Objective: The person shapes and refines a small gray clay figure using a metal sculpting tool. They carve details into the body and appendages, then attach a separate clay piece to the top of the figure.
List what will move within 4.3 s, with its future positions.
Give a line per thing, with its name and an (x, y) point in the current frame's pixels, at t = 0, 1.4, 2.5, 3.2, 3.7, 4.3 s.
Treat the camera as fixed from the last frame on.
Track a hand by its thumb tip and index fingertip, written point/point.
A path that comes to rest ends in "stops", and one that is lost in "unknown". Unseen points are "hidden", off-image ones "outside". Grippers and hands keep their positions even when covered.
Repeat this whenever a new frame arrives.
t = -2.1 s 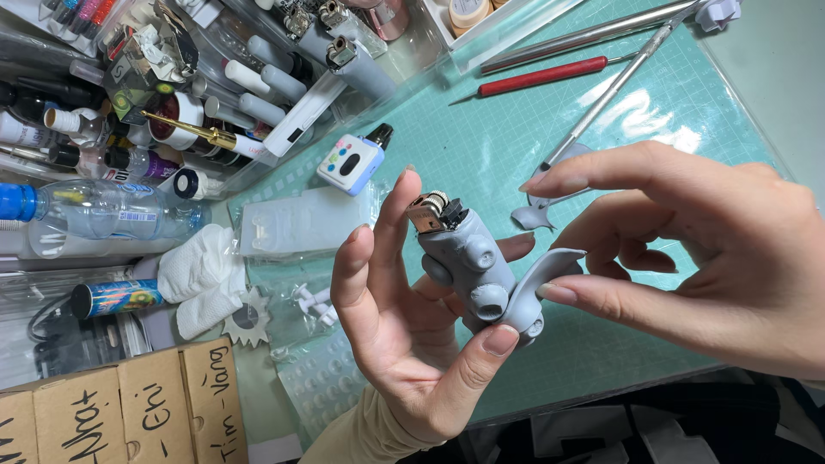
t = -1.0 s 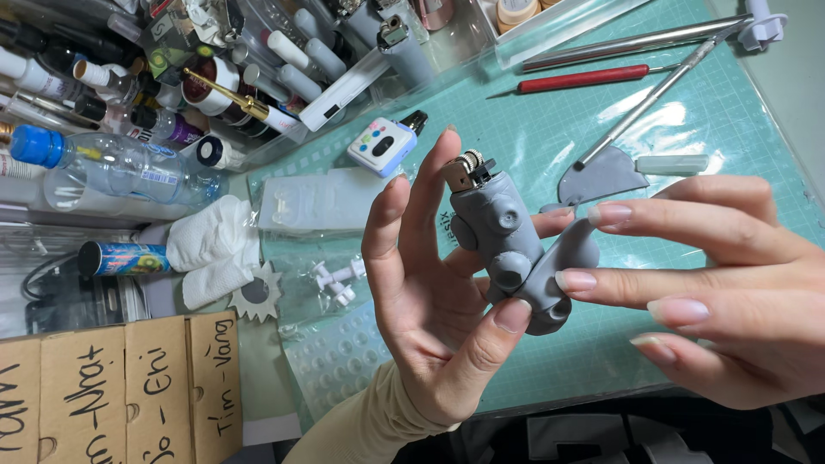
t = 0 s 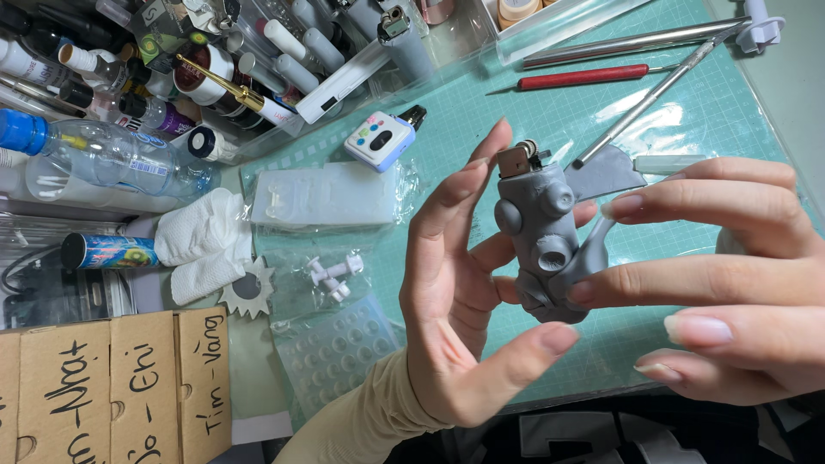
gray clay-covered lighter: (543, 232) (529, 245) (460, 219) (486, 212) (493, 222) (533, 239)
silver craft knife: (646, 99) (646, 99) (646, 99) (602, 107) (782, 11) (720, 285)
curved gray clay strip: (589, 254) (588, 273) (517, 236) (531, 225) (530, 240) hidden
left hand: (574, 336)/(476, 167) (575, 368)/(419, 192) (539, 316)/(334, 201) (547, 293)/(412, 157) (556, 305)/(432, 175) (574, 310)/(493, 211)
right hand: (646, 363)/(672, 310) (719, 399)/(731, 322) (665, 277)/(681, 177) (678, 93)/(654, 64) outside/(787, 50) (722, 308)/(690, 287)

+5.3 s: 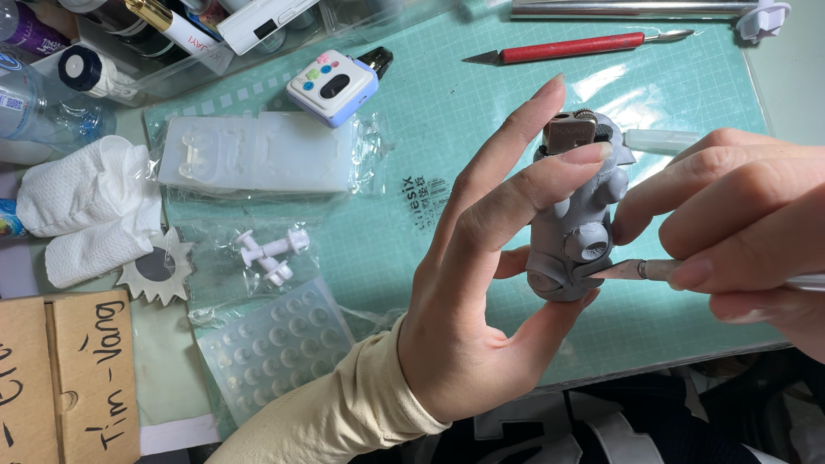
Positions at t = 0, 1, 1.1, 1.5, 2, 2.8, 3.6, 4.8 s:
gray clay-covered lighter: (571, 217) (579, 230) (578, 234) (589, 228) (598, 240) (609, 226) (599, 241) (588, 238)
silver craft knife: (748, 276) (751, 285) (750, 286) (762, 281) (769, 287) (791, 288) (804, 292) (789, 322)
left hand: (586, 286)/(559, 204) (594, 295)/(576, 217) (596, 291)/(584, 224) (596, 303)/(585, 236) (603, 317)/(584, 247) (615, 323)/(592, 260) (612, 336)/(560, 250) (603, 320)/(552, 257)
right hand: (713, 307)/(685, 292) (702, 312)/(682, 287) (696, 311)/(680, 288) (710, 303)/(695, 290) (735, 313)/(705, 296) (755, 321)/(713, 301) (771, 312)/(724, 294) (702, 351)/(713, 312)

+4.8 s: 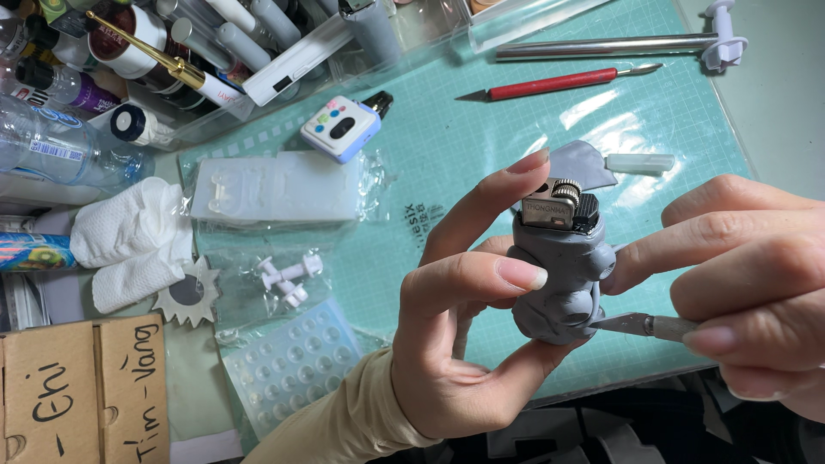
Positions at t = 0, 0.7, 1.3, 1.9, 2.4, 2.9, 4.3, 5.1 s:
gray clay-covered lighter: (561, 264) (562, 266) (560, 271) (551, 267) (554, 270) (557, 275) (550, 282) (552, 284)
silver craft knife: (754, 339) (767, 332) (776, 328) (773, 332) (776, 338) (779, 344) (793, 388) (795, 397)
curved gray clay strip: hidden hidden (618, 284) (606, 285) (608, 288) (611, 293) (628, 301) (633, 305)
left hand: (585, 340)/(522, 284) (584, 351)/(505, 280) (591, 364)/(497, 277) (589, 368)/(471, 274) (595, 381)/(466, 279) (597, 394)/(466, 281) (599, 395)/(448, 283) (602, 398)/(455, 281)
right hand: (688, 368)/(687, 330) (739, 370)/(715, 317) (769, 354)/(704, 321) (727, 331)/(684, 324) (736, 332)/(698, 329) (746, 337)/(719, 343) (766, 388)/(734, 358) (762, 395)/(724, 352)

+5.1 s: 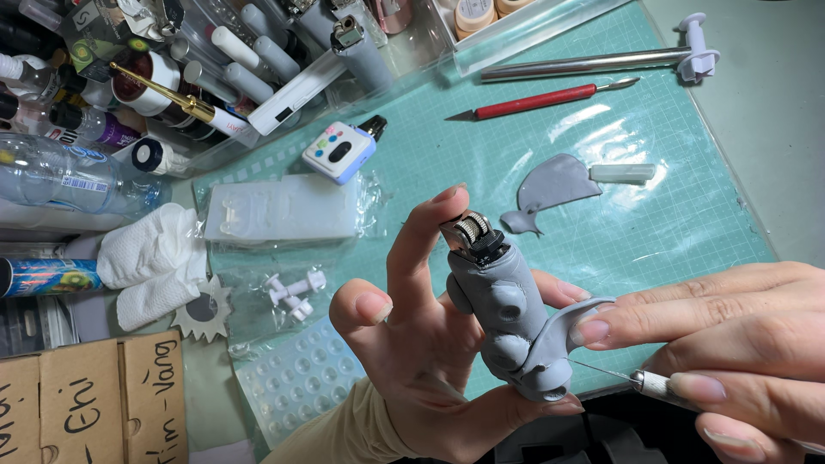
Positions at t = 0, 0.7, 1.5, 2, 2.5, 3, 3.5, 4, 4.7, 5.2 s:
gray clay-covered lighter: (503, 304) (504, 303) (513, 298) (521, 281) (495, 258) (427, 270) (503, 294) (518, 294) (527, 303) (519, 311)
silver craft knife: (735, 407) (735, 406) (774, 286) (781, 441) (766, 344) (757, 287) (783, 301) (774, 320) (758, 351) (790, 345)
curved gray clay strip: (565, 324) (565, 321) (573, 310) (612, 335) (535, 404) (528, 302) stops
left hand: (564, 410)/(398, 305) (569, 413)/(404, 301) (558, 391)/(426, 300) (568, 365)/(457, 269) (542, 311)/(453, 252) (517, 351)/(318, 273) (550, 382)/(405, 278) (557, 380)/(439, 276) (559, 395)/(442, 284) (562, 403)/(409, 289)
right hand: (708, 406)/(671, 364) (710, 412)/(677, 377) (611, 304)/(635, 235) (711, 328)/(646, 285) (608, 435)/(605, 433) (661, 295)/(623, 248) (719, 402)/(779, 329) (655, 441)/(656, 389) (667, 412)/(654, 381) (665, 425)/(731, 370)

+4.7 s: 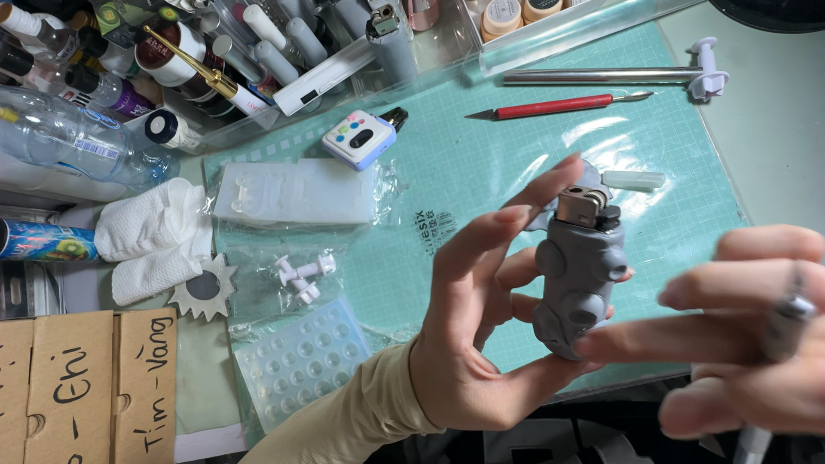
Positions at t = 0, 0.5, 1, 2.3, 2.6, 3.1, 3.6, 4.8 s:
gray clay-covered lighter: (579, 271) (574, 275) (544, 264) (477, 204) (467, 205) (477, 207) (492, 209) (502, 220)
silver craft knife: (781, 338) (812, 332) (767, 355) (660, 253) (788, 271) (714, 250) (697, 251) hidden
curved gray clay strip: (590, 263) (590, 263) (590, 263) (580, 279) (588, 367) (542, 298) (550, 277) (587, 292)
left hand: (594, 369)/(510, 238) (599, 376)/(485, 237) (587, 375)/(432, 225) (532, 271)/(390, 148) (543, 285)/(387, 164) (539, 284)/(413, 196) (545, 284)/(442, 226) (540, 303)/(454, 248)
right hand: (690, 395)/(676, 367) (690, 406)/(751, 359) (691, 376)/(738, 354) (598, 283)/(605, 240) (620, 308)/(660, 254) (603, 269)/(652, 213) (590, 273)/(640, 206) (622, 299)/(693, 212)

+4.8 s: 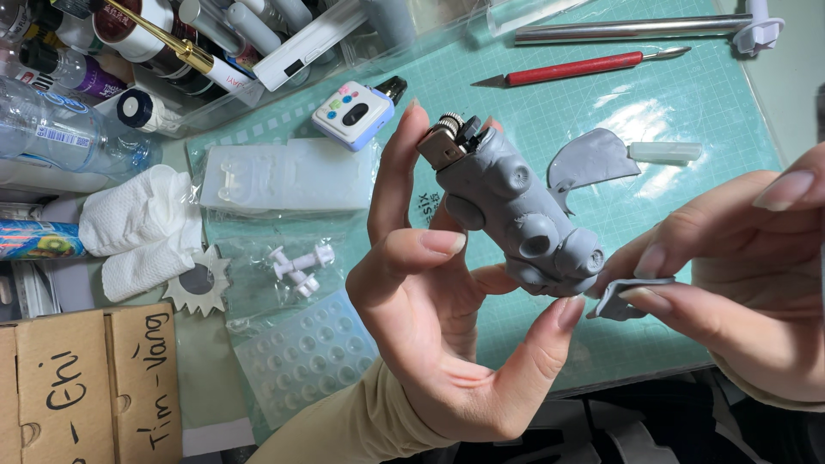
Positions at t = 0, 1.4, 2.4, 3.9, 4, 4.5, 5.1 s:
gray clay-covered lighter: (514, 209) (522, 223) (522, 233) (557, 266) (559, 271) (562, 280) (558, 279)
silver craft knife: hidden (798, 232) (779, 263) outside outside outside (809, 260)
curved gray clay strip: (621, 296) (617, 303) (624, 307) (693, 313) (696, 317) (712, 333) (706, 343)
left hand: (560, 306)/(454, 249) (590, 317)/(473, 277) (587, 319)/(470, 288) (609, 359)/(468, 305) (608, 365)/(470, 306) (607, 373)/(463, 307) (605, 375)/(462, 318)
right hand: (650, 287)/(747, 187) (642, 308)/(733, 219) (637, 321)/(717, 226) (683, 318)/(768, 225) (682, 316)/(769, 224) (692, 311)/(778, 212) (667, 318)/(750, 222)

